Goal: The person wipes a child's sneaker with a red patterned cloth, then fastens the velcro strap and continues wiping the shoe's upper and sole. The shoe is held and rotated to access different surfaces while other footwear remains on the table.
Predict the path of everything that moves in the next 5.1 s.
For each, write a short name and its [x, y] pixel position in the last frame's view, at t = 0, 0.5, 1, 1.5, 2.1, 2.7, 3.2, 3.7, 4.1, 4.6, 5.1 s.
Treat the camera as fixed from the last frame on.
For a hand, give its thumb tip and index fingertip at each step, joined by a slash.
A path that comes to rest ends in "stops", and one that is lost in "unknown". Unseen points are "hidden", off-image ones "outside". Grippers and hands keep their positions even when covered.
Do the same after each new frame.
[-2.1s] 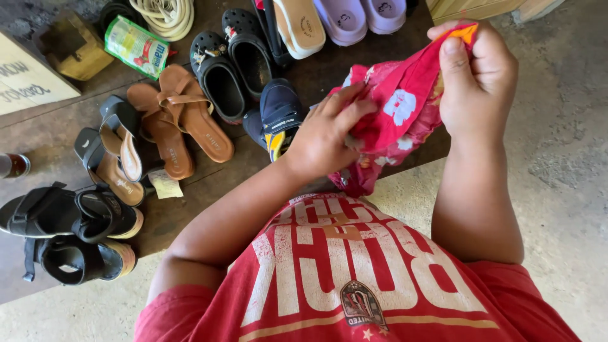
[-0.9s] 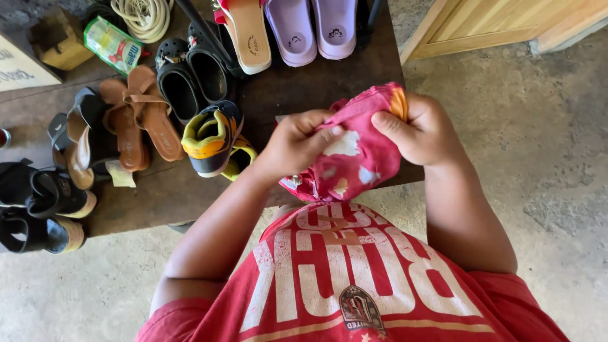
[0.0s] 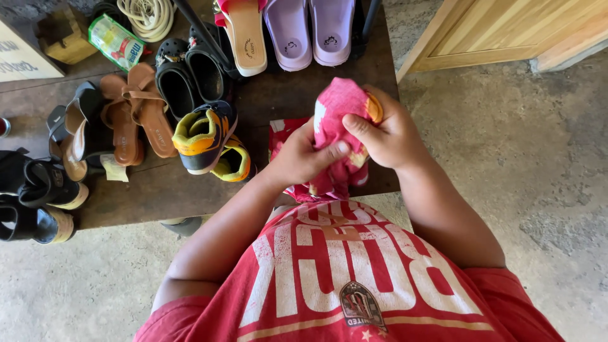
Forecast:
red patterned cloth: [334, 143] [342, 126] [329, 138] [331, 143] [325, 130] [335, 138] [342, 147] [341, 141] [349, 141] [370, 125] [343, 137]
navy and yellow child's sneaker: [204, 136] [204, 136] [234, 125] [278, 119] [280, 137] [299, 117] [294, 129] [296, 125] [311, 128] [306, 120] [305, 141]
left hand: [345, 150]/[343, 121] [315, 116]/[308, 101] [264, 142]/[238, 148] [296, 168]/[287, 148] [294, 170]/[299, 137] [275, 138]/[295, 140] [259, 131]/[299, 139] [265, 145]/[301, 153] [272, 156]/[292, 172] [305, 176]/[295, 163] [302, 180]/[309, 170]
right hand: [350, 120]/[344, 103] [353, 123]/[344, 105] [332, 110]/[331, 82] [324, 96]/[319, 72] [320, 111]/[307, 93] [285, 162]/[279, 150] [296, 198]/[283, 200] [302, 189]/[291, 188] [299, 192]/[289, 183] [388, 78]/[394, 55] [348, 123]/[344, 109]

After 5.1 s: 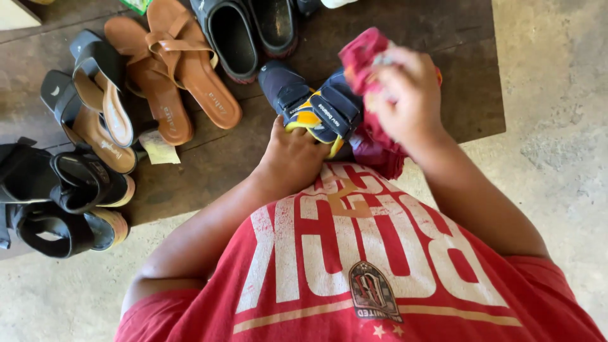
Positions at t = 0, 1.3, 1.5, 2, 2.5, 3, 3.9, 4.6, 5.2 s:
red patterned cloth: [371, 105] [396, 107] [391, 112] [381, 117] [377, 113] [366, 114] [344, 145] [350, 60] [344, 49]
navy and yellow child's sneaker: [328, 112] [285, 83] [294, 93] [313, 142] [309, 133] [305, 138] [332, 118] [339, 149] [335, 142]
left hand: [321, 153]/[328, 141] [306, 110]/[283, 100] [298, 100]/[287, 97] [292, 85]/[305, 114] [261, 88]/[303, 107] [277, 103]/[298, 118] [315, 132]/[309, 144] [317, 144]/[312, 151] [314, 150]/[300, 151]
right hand: [377, 87]/[373, 71] [354, 129]/[334, 113] [361, 137]/[338, 118] [373, 122]/[360, 127] [359, 141]/[354, 143] [362, 166]/[351, 159] [349, 165]/[344, 157] [366, 74]/[348, 63] [370, 52]/[342, 36]

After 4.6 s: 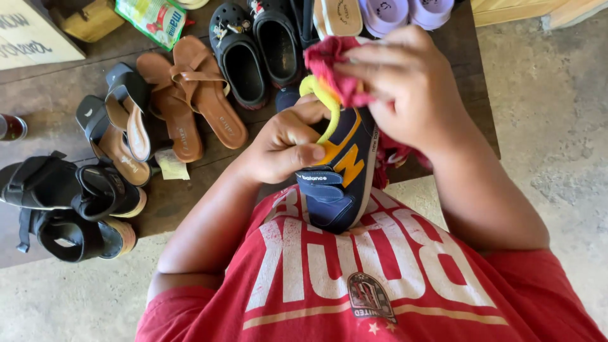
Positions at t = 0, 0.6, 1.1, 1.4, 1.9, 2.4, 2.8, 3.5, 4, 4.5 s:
red patterned cloth: [347, 81] [341, 71] [329, 72] [331, 127] [322, 81] [334, 86] [359, 155] [358, 156] [352, 116] [384, 101]
navy and yellow child's sneaker: [338, 160] [334, 153] [331, 158] [317, 153] [328, 163] [336, 163] [302, 143] [292, 144] [301, 120] [302, 84]
left hand: [317, 155]/[313, 162] [314, 159]/[302, 162] [313, 166]/[309, 167] [294, 156]/[299, 161] [305, 167]/[298, 172] [313, 157]/[304, 163] [277, 153]/[277, 162] [269, 146]/[277, 154] [275, 124]/[298, 122] [276, 110]/[294, 90]
right hand: [362, 94]/[345, 83] [364, 73]/[339, 60] [355, 79]/[327, 57] [349, 152]/[326, 142] [346, 89]/[321, 78] [346, 94]/[329, 79] [350, 206]/[333, 200] [356, 208]/[344, 199] [365, 122]/[346, 106] [417, 62]/[394, 52]

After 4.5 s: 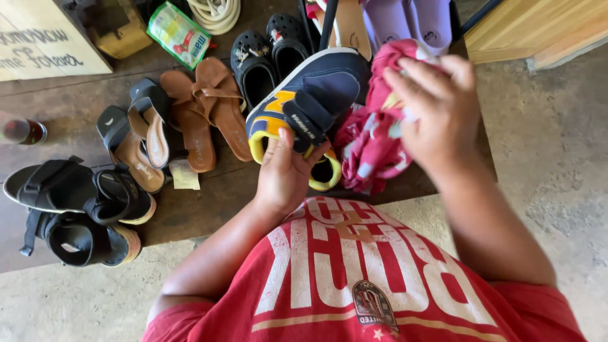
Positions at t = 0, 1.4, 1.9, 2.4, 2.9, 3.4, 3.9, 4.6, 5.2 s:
red patterned cloth: [380, 119] [338, 99] [392, 101] [413, 84] [394, 94] [403, 120] [402, 132] [337, 155] [310, 156]
navy and yellow child's sneaker: [306, 105] [300, 119] [318, 98] [347, 81] [327, 126] [355, 175] [355, 185] [309, 147] [300, 148]
left hand: [282, 128]/[299, 110] [317, 152]/[326, 128] [269, 112]/[315, 87] [289, 108]/[337, 107] [275, 90]/[315, 88] [330, 131]/[338, 153] [338, 159]/[341, 165] [328, 139]/[341, 121] [325, 97]/[335, 82]
right hand: [408, 84]/[388, 77] [309, 142]/[294, 130] [391, 73]/[404, 41] [393, 83]/[401, 51] [395, 102]/[398, 81] [403, 106]/[384, 126] [410, 136]/[407, 145] [333, 189]/[313, 179] [305, 177]/[289, 169]

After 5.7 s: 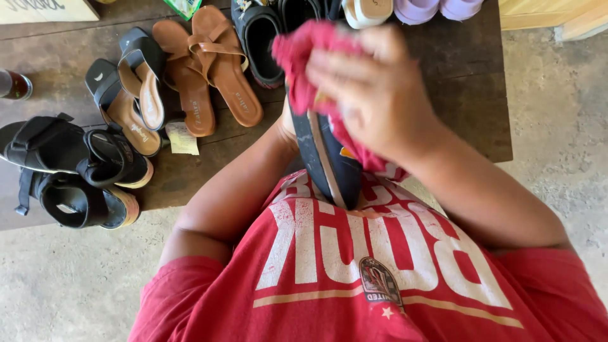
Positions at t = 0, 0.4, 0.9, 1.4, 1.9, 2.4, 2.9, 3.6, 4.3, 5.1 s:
red patterned cloth: [318, 81] [341, 122] [369, 122] [321, 65] [359, 129] [335, 127] [327, 133] [345, 113] [389, 65] [342, 96]
navy and yellow child's sneaker: [325, 147] [324, 104] [311, 111] [326, 144] [285, 114] [278, 130] [281, 133] [257, 152] [338, 122] [317, 105]
left hand: [360, 71]/[374, 61] [330, 85]/[319, 85] [339, 95]/[347, 91] [337, 94]/[350, 75] [250, 77]/[278, 66] [251, 83]/[273, 105] [253, 87]/[275, 109] [132, 135]/[185, 142] [301, 208]/[307, 166] [326, 149]/[319, 142]
right hand: [338, 74]/[314, 56] [340, 149]/[329, 132] [353, 185]/[340, 184] [347, 74]/[316, 57] [395, 139]/[382, 136] [352, 164]/[340, 156] [342, 177]/[326, 172] [358, 124]/[339, 104] [402, 52]/[391, 32] [346, 70]/[315, 56]

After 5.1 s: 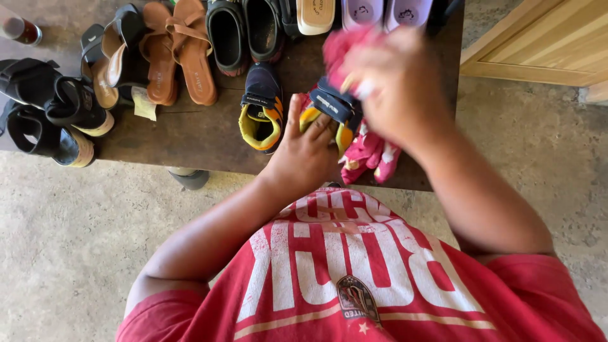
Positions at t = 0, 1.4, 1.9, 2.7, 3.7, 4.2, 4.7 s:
red patterned cloth: [359, 109] [349, 123] [376, 126] [361, 118] [365, 138] [368, 120] [360, 113]
navy and yellow child's sneaker: [333, 112] [329, 122] [349, 111] [344, 127] [340, 101] [328, 86] [312, 87]
left hand: [334, 158]/[328, 149] [335, 156]/[338, 135] [335, 152]/[330, 143] [346, 156]/[353, 141] [335, 146]/[335, 139] [330, 145]/[330, 122] [325, 151]/[327, 126]
right hand: [368, 83]/[339, 65] [353, 93]/[341, 84] [409, 82]/[394, 72] [354, 101]/[344, 102] [384, 128]/[379, 117] [337, 144]/[330, 121] [317, 155]/[305, 139]

